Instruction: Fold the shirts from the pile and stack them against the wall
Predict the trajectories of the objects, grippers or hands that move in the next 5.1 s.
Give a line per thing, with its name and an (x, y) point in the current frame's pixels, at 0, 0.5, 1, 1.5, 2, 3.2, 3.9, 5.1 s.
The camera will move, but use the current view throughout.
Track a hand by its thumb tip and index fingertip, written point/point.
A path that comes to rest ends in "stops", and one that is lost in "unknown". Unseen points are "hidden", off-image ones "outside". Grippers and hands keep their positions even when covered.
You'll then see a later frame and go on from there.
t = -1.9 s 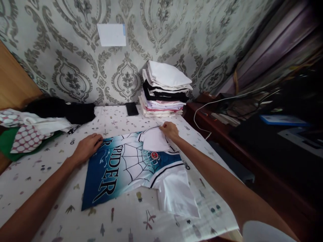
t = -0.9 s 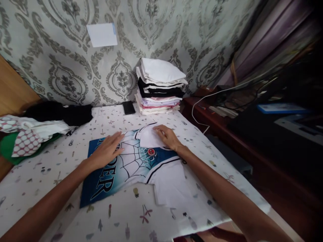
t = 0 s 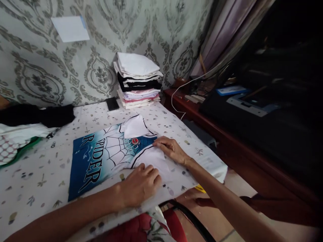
blue and white spider print T-shirt: (116, 152) (120, 142) (116, 141) (113, 141) (114, 140) (112, 142) (113, 139) (126, 136)
left hand: (154, 187)/(163, 186) (135, 123)/(131, 123) (106, 159)/(105, 151) (78, 158)/(77, 158) (80, 157)/(78, 155) (89, 161)/(92, 147) (73, 137)/(75, 135) (114, 122)/(114, 122)
right hand: (157, 143)/(153, 146) (154, 132)/(151, 133) (145, 131)/(143, 128) (146, 126)/(138, 126) (147, 128)/(141, 127) (131, 136)/(129, 130) (102, 148)/(101, 145) (122, 151)/(124, 149)

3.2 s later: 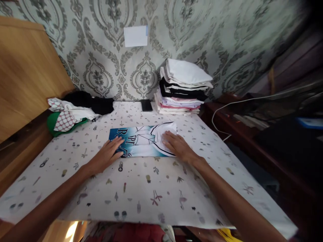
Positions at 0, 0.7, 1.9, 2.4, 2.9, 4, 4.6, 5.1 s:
blue and white spider print T-shirt: (144, 141) (145, 139) (159, 140) (158, 141) (157, 139) (140, 151) (141, 148) (140, 155)
left hand: (123, 152)/(126, 139) (112, 126)/(113, 125) (149, 123)/(148, 123) (151, 136)/(153, 130) (135, 128)/(132, 127) (146, 126)/(141, 125) (151, 163)/(153, 151) (141, 135)/(145, 135)
right hand: (164, 141)/(161, 135) (135, 143)/(134, 140) (153, 153)/(156, 152) (159, 153)/(158, 150) (144, 153)/(140, 153) (147, 161)/(149, 161) (150, 143)/(144, 141) (147, 147)/(141, 145)

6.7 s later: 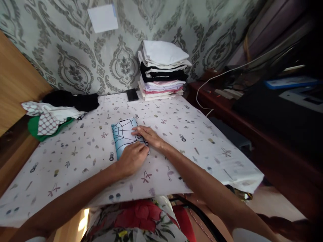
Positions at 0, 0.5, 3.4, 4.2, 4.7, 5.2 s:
blue and white spider print T-shirt: (127, 136) (130, 141) (160, 49) stops
left hand: (147, 151)/(146, 156) (121, 145)/(116, 137) unknown
right hand: (136, 126)/(131, 130) (127, 126)/(122, 117) (98, 143)/(93, 141) (102, 142)/(96, 141) (105, 142)/(98, 140) (96, 131)/(106, 114)

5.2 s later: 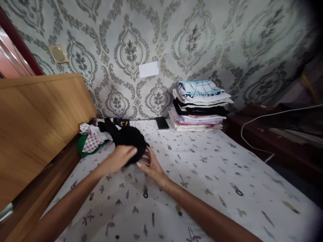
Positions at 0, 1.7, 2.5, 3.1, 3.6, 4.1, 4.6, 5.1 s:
black T-shirt: hidden (154, 198) (155, 200) (153, 191) (151, 180) (151, 178) (153, 180) (152, 160)
right hand: (138, 164)/(144, 144) (242, 123)/(238, 128) (202, 175)/(201, 175) (184, 144)/(190, 144) (187, 137)/(188, 134) (227, 197)/(231, 183) (239, 233)/(231, 226) (203, 158)/(200, 155)

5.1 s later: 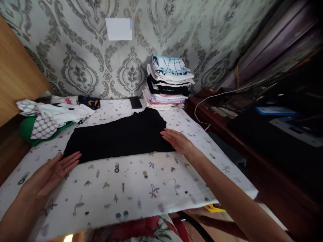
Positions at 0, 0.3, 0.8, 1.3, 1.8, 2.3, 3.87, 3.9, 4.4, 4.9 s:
black T-shirt: (124, 137) (124, 138) (127, 137) (123, 139) (125, 141) (125, 141) (124, 142) (125, 142) (126, 141) (131, 140)
left hand: (67, 150)/(75, 151) (79, 151)/(79, 142) (89, 154)/(87, 143) (87, 128)/(87, 124) (90, 123)/(93, 119) (81, 128)/(84, 129) (80, 137)/(80, 131) (80, 137)/(79, 131) (70, 133)/(69, 133) (76, 135)/(70, 139)
right hand: (167, 130)/(166, 128) (159, 136)/(155, 132) (155, 144)/(151, 136) (155, 135)/(152, 133) (149, 111)/(151, 109) (163, 119)/(162, 119) (148, 128)/(145, 125) (148, 128)/(145, 125) (133, 138)/(133, 130) (98, 145)/(95, 142)

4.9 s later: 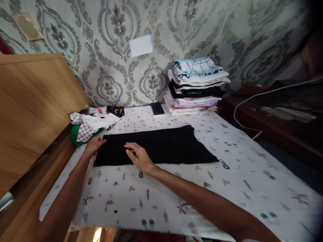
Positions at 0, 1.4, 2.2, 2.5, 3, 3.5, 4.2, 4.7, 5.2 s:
black T-shirt: (154, 147) (167, 145) (166, 146) (167, 145) (167, 146) (163, 146) (168, 150) (171, 150) (167, 150)
left hand: (106, 140)/(102, 143) (149, 142)/(148, 133) (149, 144)/(146, 135) (144, 139)/(143, 132) (131, 137)/(126, 130) (138, 142)/(136, 138) (166, 133)/(163, 129) (173, 151)/(169, 137) (174, 154)/(170, 140)
right hand: (125, 150)/(122, 147) (150, 143)/(147, 131) (160, 137)/(156, 130) (148, 143)/(147, 136) (153, 139)/(151, 130) (157, 132)/(154, 127) (181, 128)/(162, 131) (179, 139)/(175, 126) (166, 138)/(162, 131)

